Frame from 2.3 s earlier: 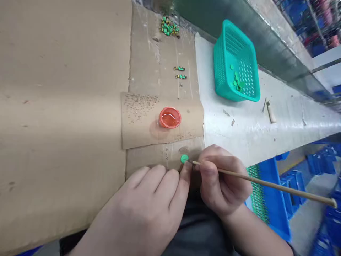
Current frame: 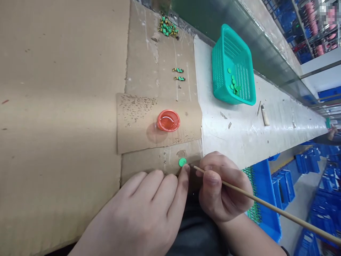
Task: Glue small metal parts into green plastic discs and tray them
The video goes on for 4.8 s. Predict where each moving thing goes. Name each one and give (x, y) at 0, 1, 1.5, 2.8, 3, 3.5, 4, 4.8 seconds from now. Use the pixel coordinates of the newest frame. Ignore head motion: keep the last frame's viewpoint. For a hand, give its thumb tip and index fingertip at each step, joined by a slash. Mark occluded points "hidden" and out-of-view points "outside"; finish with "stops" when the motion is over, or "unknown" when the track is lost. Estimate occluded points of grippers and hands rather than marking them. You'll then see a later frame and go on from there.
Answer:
wooden glue applicator stick: (265, 204) (259, 191) (225, 188) (209, 170) (234, 174) (226, 172) (206, 167) (198, 168)
green plastic disc: (183, 162) (183, 162) (183, 162) (184, 168) (186, 168) (186, 168) (186, 166) (178, 167)
left hand: (174, 193)/(181, 181) (168, 194)/(185, 168) (169, 193)/(183, 174) (167, 198)/(182, 178) (165, 199)/(179, 179) (165, 205)/(183, 183) (174, 200)/(187, 177) (171, 207)/(185, 189)
right hand: (209, 174)/(205, 173) (219, 168)/(217, 161) (205, 170)/(198, 177) (188, 166)/(195, 167) (197, 159)/(209, 167) (229, 162)/(217, 152) (192, 162)/(189, 169) (182, 162)/(193, 171)

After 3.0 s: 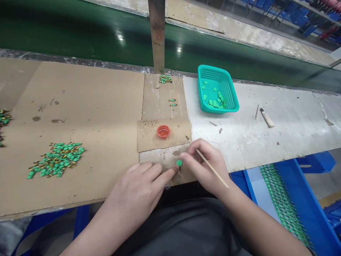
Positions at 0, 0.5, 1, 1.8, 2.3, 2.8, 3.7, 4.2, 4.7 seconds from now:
wooden glue applicator stick: (209, 164) (208, 165) (196, 163) (190, 164) (187, 165) (186, 161) (219, 146) (214, 147) (215, 147)
small green and gold part: hidden hidden hidden hidden hidden hidden (172, 166) (177, 161) (181, 162)
left hand: (162, 178)/(174, 170) (161, 180)/(174, 171) (169, 182)/(180, 169) (166, 185)/(178, 177) (161, 178)/(171, 168) (162, 172)/(176, 163) (177, 165)/(167, 163) (174, 162)/(176, 160) (176, 166)/(184, 164)
right hand: (182, 154)/(191, 159) (212, 158)/(198, 149) (184, 159)/(181, 163) (178, 160)/(185, 165) (178, 164)/(175, 158) (180, 163)/(177, 167) (216, 153)/(226, 149) (208, 155)/(205, 155) (207, 157)/(203, 157)

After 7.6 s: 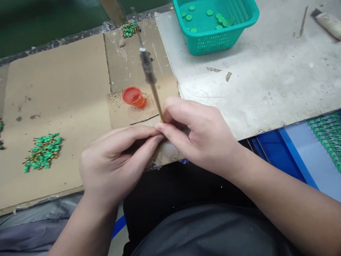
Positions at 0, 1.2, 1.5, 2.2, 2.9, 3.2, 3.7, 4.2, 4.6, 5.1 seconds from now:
wooden glue applicator stick: (153, 87) (188, 91) (189, 92) (205, 86) (227, 89) (224, 93) (219, 97) (231, 98) outside outside
green plastic disc: hidden (168, 133) (168, 135) (166, 135) (165, 135) (166, 161) (165, 203) (189, 137) (247, 68) (253, 63)
small green and gold part: hidden (165, 134) (165, 134) (163, 135) (160, 135) (151, 157) hidden (181, 123) (251, 58) (260, 53)
left hand: (158, 136)/(163, 134) (159, 137)/(162, 135) (159, 137)/(163, 134) (157, 136)/(160, 134) (149, 142)/(155, 141) (130, 157)/(134, 164) unknown
right hand: (161, 124)/(169, 138) (168, 125)/(177, 138) (165, 128)/(174, 139) (176, 116)/(182, 124) (199, 108)/(206, 116) (197, 112)/(202, 121) (197, 113)/(202, 125) (210, 111)/(212, 123) outside/(297, 112) unknown

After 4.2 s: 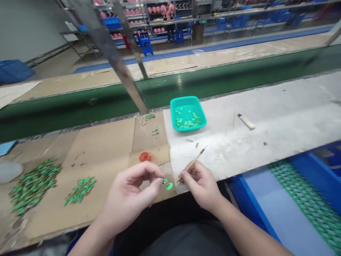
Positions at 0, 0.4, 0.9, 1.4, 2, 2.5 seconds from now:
wooden glue applicator stick: (192, 165) (238, 167) (254, 170) (206, 189) (175, 195) (157, 200)
green plastic disc: (169, 186) (207, 143) (212, 139) stops
small green and gold part: (165, 181) (206, 141) (213, 137) stops
left hand: (161, 179)/(161, 182) (206, 140)/(207, 143) (223, 149)/(220, 151) (196, 206)/(199, 214) (162, 220)/(162, 233) (138, 230)/(137, 247)
right hand: (181, 173)/(184, 177) (229, 167)/(226, 173) (256, 168)/(242, 176) (208, 180)/(204, 187) (171, 195)/(174, 198) (148, 203)/(160, 207)

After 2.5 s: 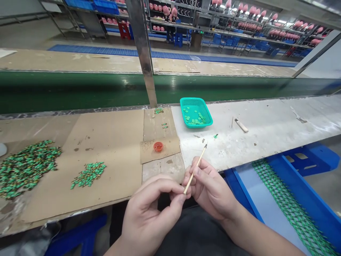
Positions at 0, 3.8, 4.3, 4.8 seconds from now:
wooden glue applicator stick: (195, 169) (189, 116) (192, 115) (188, 139)
right hand: (194, 167)/(194, 176) (183, 124)/(183, 122) (183, 122)/(183, 119) (182, 147)/(183, 145)

